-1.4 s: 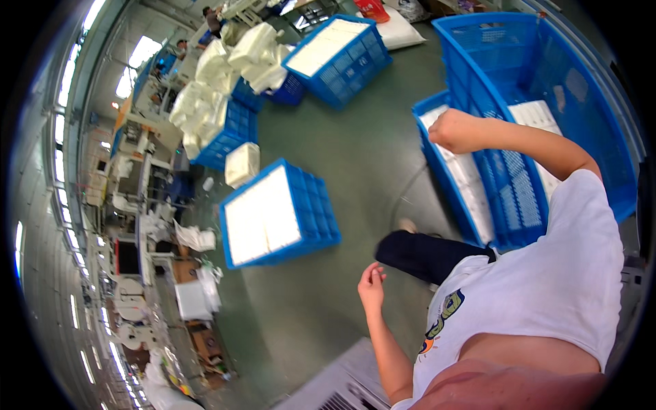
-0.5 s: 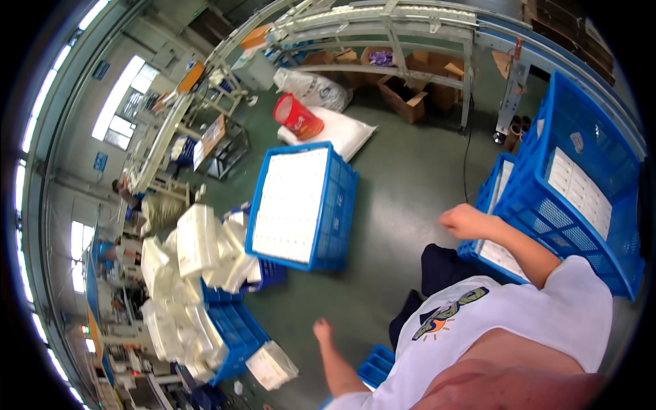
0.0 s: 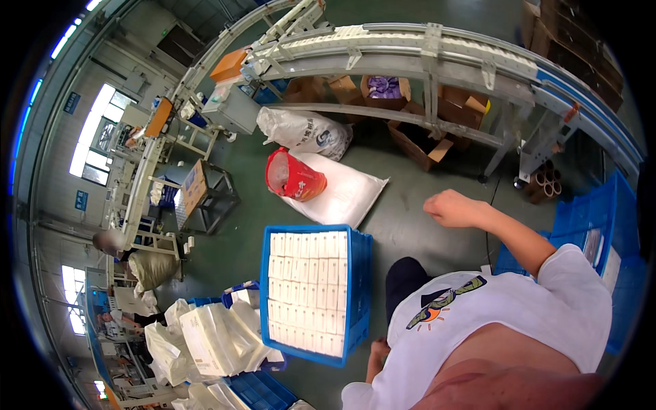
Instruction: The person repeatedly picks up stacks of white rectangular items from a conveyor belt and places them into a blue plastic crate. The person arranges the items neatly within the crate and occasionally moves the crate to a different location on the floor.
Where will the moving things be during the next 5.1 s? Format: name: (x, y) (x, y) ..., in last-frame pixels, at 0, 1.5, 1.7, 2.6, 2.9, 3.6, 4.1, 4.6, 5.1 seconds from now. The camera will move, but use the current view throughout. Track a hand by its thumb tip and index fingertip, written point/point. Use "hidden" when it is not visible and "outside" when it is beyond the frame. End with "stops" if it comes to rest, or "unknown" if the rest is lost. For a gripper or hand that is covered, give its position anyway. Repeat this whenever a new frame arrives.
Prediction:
left hand: (380, 332)/(376, 331) (254, 63)/(255, 66) (239, 69)/(238, 71) (257, 55)/(254, 55) (250, 50)/(246, 52) (257, 55)/(255, 54) (256, 55)/(253, 55) (259, 57)/(256, 56) (255, 46)/(249, 48)
right hand: (436, 215)/(435, 214) (351, 27)/(353, 29) (338, 26)/(341, 28) (347, 27)/(347, 30) (353, 27)/(353, 31) (349, 28)/(349, 31) (341, 28)/(341, 30) (347, 38)/(347, 39) (351, 36)/(351, 39)

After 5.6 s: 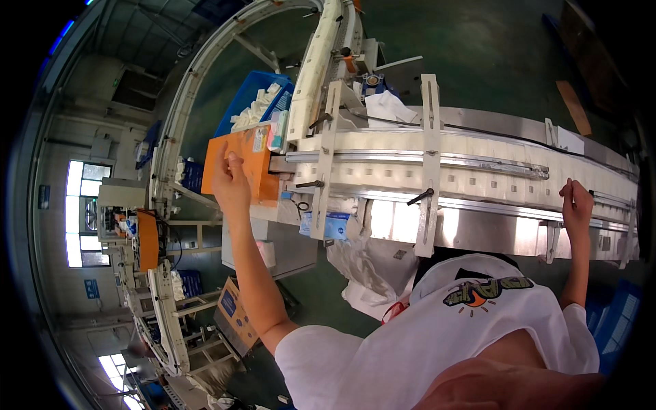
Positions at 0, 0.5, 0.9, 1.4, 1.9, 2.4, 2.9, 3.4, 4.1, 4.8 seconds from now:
left hand: (235, 152)/(228, 142) (430, 110)/(424, 109) (617, 215)/(614, 209) (590, 362)/(588, 361) (583, 384)/(581, 385) unknown
right hand: (569, 182)/(569, 192) (594, 226)/(594, 238) (613, 307)/(611, 316) (574, 392)/(571, 395) unknown

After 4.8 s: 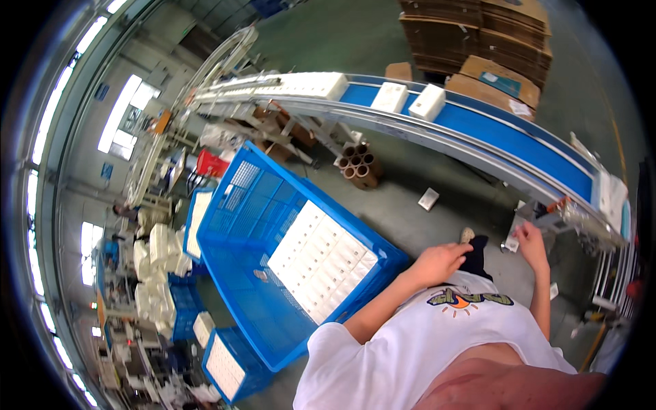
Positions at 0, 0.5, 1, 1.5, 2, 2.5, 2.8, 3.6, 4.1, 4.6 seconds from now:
row of white tissue packs: hidden hidden hidden (350, 75) (359, 88) (371, 97) (381, 103) (514, 105) (493, 96) (296, 178)
left hand: (463, 260)/(470, 248) (403, 114)/(390, 107) (442, 118)/(433, 103) (337, 99)/(332, 92) (314, 91)/(309, 91) (319, 88)/(312, 90) (327, 84)/(321, 89) (437, 105)/(430, 111) (436, 83)/(419, 91) (235, 223)/(241, 218)
right hand: (517, 227)/(521, 232) (482, 116)/(492, 127) (468, 118)/(470, 128) (389, 107)/(400, 112) (421, 106)/(429, 115) (453, 115)/(460, 127) (473, 126)/(478, 137) (548, 157)/(558, 162) (578, 146)/(585, 142) (388, 85)/(399, 62)

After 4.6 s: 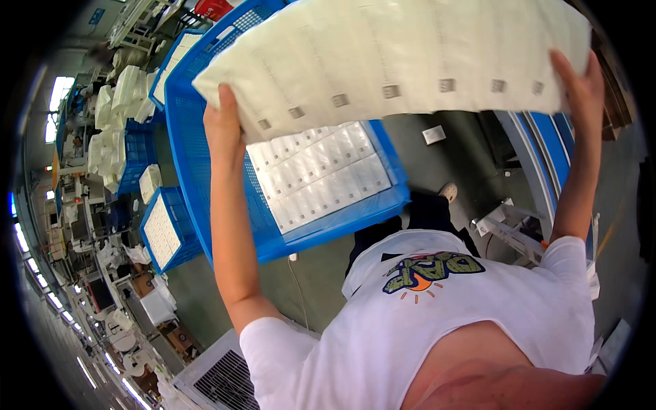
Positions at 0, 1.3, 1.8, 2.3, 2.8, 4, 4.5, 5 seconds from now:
row of white tissue packs: (395, 59) (257, 86) (272, 88) (265, 92) (258, 87) stops
row of white tissue packs: hidden hidden hidden hidden hidden (519, 76) (526, 89) (481, 25)
left hand: (226, 82)/(234, 76) (238, 131)/(241, 130) (241, 107)/(237, 110) (248, 119)/(243, 112) (295, 177)/(290, 166) (402, 91)/(405, 83) (472, 27)/(474, 10) (457, 2)/(448, 1)
right hand: (554, 55)/(565, 44) (285, 54)/(298, 38) (312, 62)/(320, 53) (313, 80)/(314, 73) (298, 137)/(297, 137) (567, 171)/(567, 185) (541, 120)/(547, 122) (508, 65)/(516, 74)

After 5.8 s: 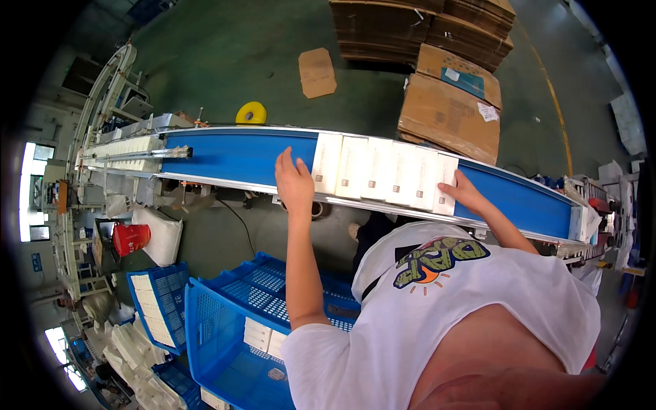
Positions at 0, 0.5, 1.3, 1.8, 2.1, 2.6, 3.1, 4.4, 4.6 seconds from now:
row of white tissue packs: (385, 172) (380, 171) (401, 174) (418, 174) (391, 174) (253, 155) (202, 156) (291, 162) (372, 174)
left hand: (308, 160)/(299, 147) (331, 170)/(318, 152) (343, 175)/(329, 162) (368, 182)/(354, 168) (353, 185)/(341, 172) (177, 186)/(168, 181) (135, 165)/(130, 164) (213, 164)/(215, 164) (272, 166)/(273, 162)
right hand: (439, 184)/(445, 174) (433, 189)/(430, 175) (452, 192)/(449, 191) (461, 193)/(459, 184) (439, 192)/(437, 180) (305, 173)/(312, 162) (252, 173)/(256, 154) (381, 173)/(381, 163) (457, 187)/(454, 179)

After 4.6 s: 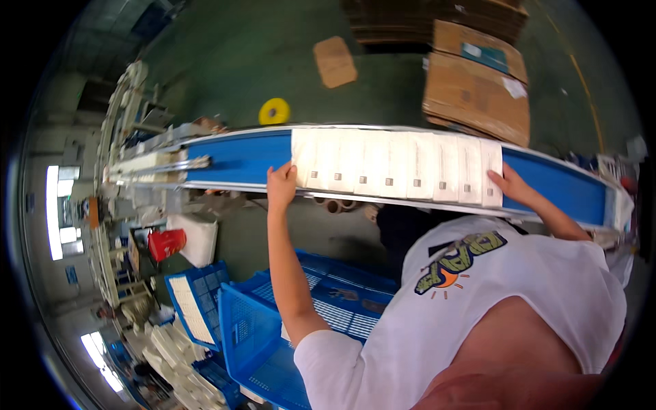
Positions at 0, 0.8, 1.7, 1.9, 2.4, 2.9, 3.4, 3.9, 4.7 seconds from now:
row of white tissue packs: (398, 166) (504, 178) (405, 284) (334, 337) (288, 362) (294, 316) (291, 302) (291, 311) (298, 362)
left hand: (294, 167)/(295, 163) (434, 159)/(410, 147) (329, 392)/(301, 381) outside (315, 394)/(307, 384) (305, 358)/(300, 354) (282, 336)/(275, 340) (318, 335)/(310, 331) (365, 346)/(362, 339)
right hand: (489, 173)/(485, 164) (557, 185)/(561, 183) (551, 201)/(560, 152) (408, 383)/(408, 349) outside/(269, 409) (282, 313)/(273, 291) (292, 277)/(293, 267) (294, 288)/(294, 279) (370, 351)/(370, 346)

